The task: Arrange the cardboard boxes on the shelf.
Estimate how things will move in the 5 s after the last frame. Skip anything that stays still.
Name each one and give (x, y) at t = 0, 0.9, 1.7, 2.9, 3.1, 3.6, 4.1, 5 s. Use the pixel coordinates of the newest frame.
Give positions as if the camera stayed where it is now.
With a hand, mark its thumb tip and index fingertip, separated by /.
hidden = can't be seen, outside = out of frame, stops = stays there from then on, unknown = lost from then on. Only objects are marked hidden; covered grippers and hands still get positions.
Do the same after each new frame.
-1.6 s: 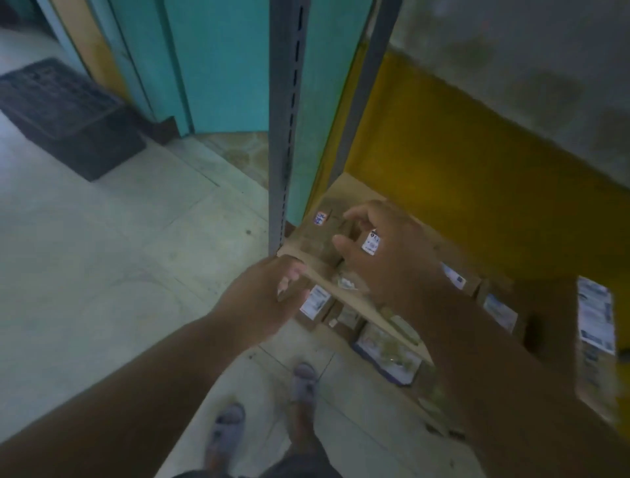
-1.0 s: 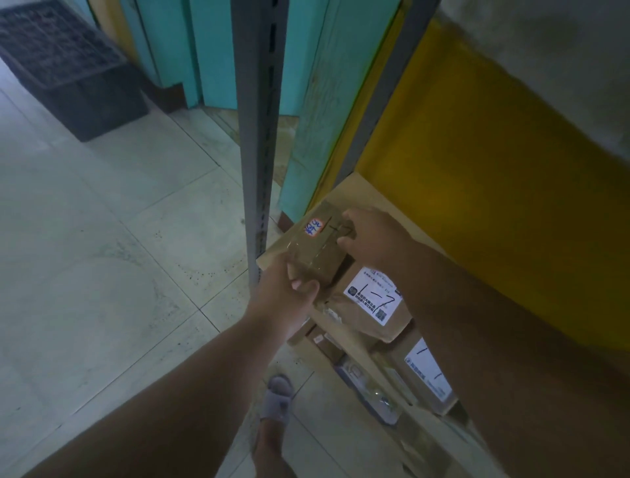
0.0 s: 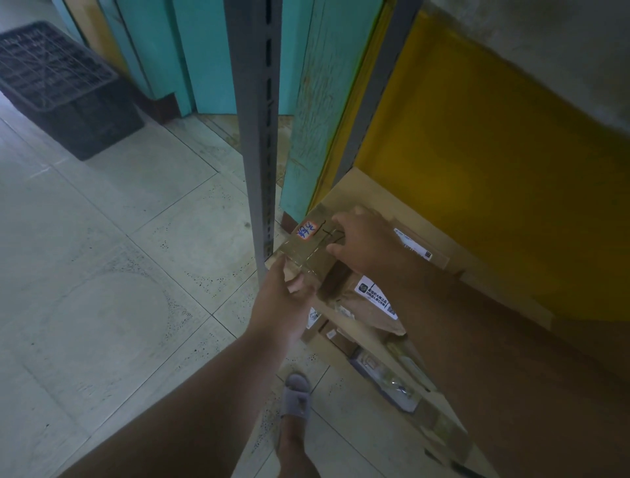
brown box with black and white label marked 1-7: (376, 299) (389, 272) (380, 267) stops
brown 1-7 box with red and yellow tape: (442, 354) (442, 354) (463, 346) (453, 328) (456, 328) stops
brown 1-7 box with blue-cornered label: hidden (513, 402) (513, 402) (513, 402) (513, 402) (529, 386) (514, 384) (546, 402)
left hand: (312, 281)/(292, 248) (342, 301)/(326, 289) (395, 340)/(381, 330) (414, 342)/(387, 326) (422, 353)/(389, 345) (490, 424)/(457, 401) (479, 407)/(449, 390) (498, 437)/(475, 413)
right hand: (327, 244)/(335, 218) (394, 248)/(403, 236) (452, 285)/(468, 265) (461, 298)/(476, 274) (479, 308)/(497, 282) (545, 370)/(556, 351) (526, 376)/(545, 345) (593, 417)/(612, 386)

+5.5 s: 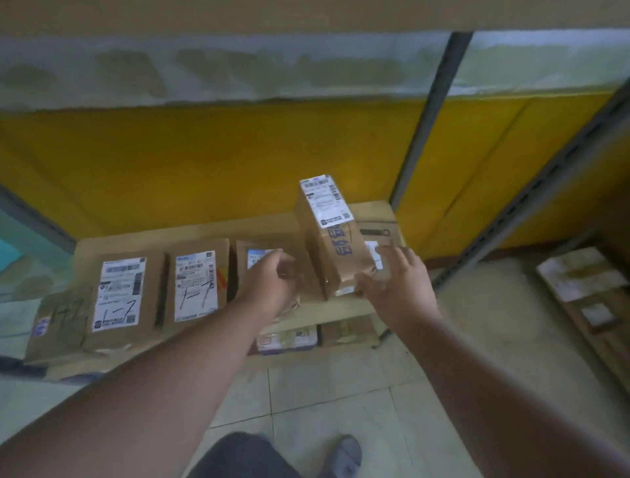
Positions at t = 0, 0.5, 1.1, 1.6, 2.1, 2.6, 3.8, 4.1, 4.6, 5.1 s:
tall brown box with blue characters: (335, 235) (333, 233) (330, 237) (328, 237) (323, 236) (334, 249) stops
flat brown box with small barcode label: (380, 244) (380, 244) (380, 244) (380, 244) (380, 244) (380, 244) (372, 256) (370, 254) (374, 257) (377, 252)
left hand: (301, 271)/(295, 261) (312, 211)/(300, 188) (313, 212)/(311, 179) (311, 212)/(309, 183) (307, 214)/(303, 187) (353, 206)/(350, 179) (367, 239)/(365, 230) (368, 238)/(365, 229) (380, 237)/(383, 223) (387, 259)/(386, 243)
right hand: (358, 276)/(376, 249) (350, 266)/(381, 253) (341, 275)/(365, 268) (337, 277)/(360, 271) (337, 278)/(357, 271) (388, 274)/(402, 274) (390, 286)/(393, 283) (387, 285)/(389, 283) (403, 289)/(416, 279) (441, 275)/(453, 249)

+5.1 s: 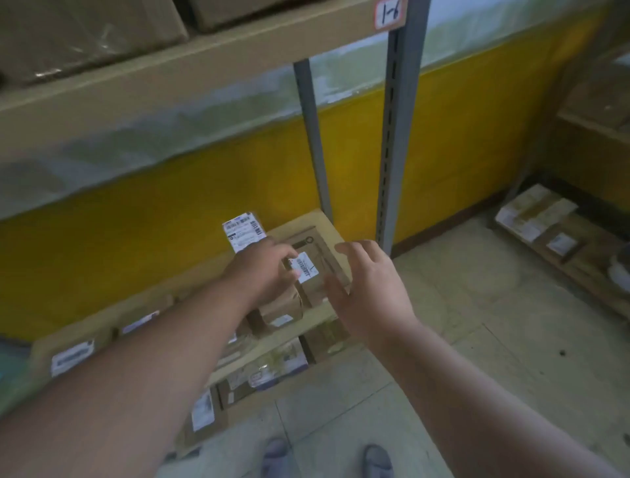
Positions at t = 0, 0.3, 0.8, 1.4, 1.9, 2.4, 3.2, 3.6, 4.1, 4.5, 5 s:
flat brown 1-8 box with small red sticker: hidden hidden hidden (230, 389) (230, 389) (230, 389) (230, 389) (230, 389) (232, 376) (227, 384) (225, 393)
left hand: (298, 269)/(297, 253) (247, 347)/(242, 329) outside outside (194, 452)/(190, 443) (199, 444)/(197, 431) (190, 449)/(188, 433) (197, 439)/(193, 428) (223, 411)/(220, 399) (227, 413)/(220, 401) (226, 422)/(217, 410)
right hand: (328, 270)/(337, 244) (248, 329)/(255, 285) outside outside (185, 425)/(186, 414) (202, 396)/(207, 391) (196, 390)/(198, 385) (201, 386)/(200, 378) (234, 367)/(230, 355) (233, 376)/(228, 355) (235, 386)/(224, 362)

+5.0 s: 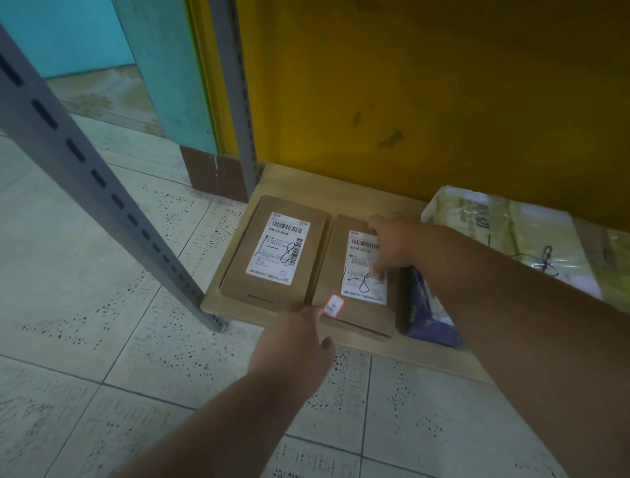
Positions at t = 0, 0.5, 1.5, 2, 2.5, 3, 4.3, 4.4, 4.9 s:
flat brown 1-8 box with small red sticker: (361, 274) (356, 276) (365, 275) (381, 276) (381, 276) (381, 276) hidden hidden hidden
white and purple box with yellow tape: (512, 246) (512, 246) (512, 246) (524, 278) (525, 278) (513, 284) (535, 333) stops
left hand: (332, 325)/(325, 290) (324, 328)/(316, 300) (384, 339)/(380, 308) (487, 304)/(462, 309) (480, 308)/(460, 297) (455, 309)/(443, 305) outside outside (623, 348)/(595, 300)
right hand: (370, 278)/(370, 228) (378, 273)/(366, 227) (410, 256)/(416, 227) (540, 270)/(545, 248) (536, 281)/(561, 263) (514, 287)/(550, 260) outside outside outside

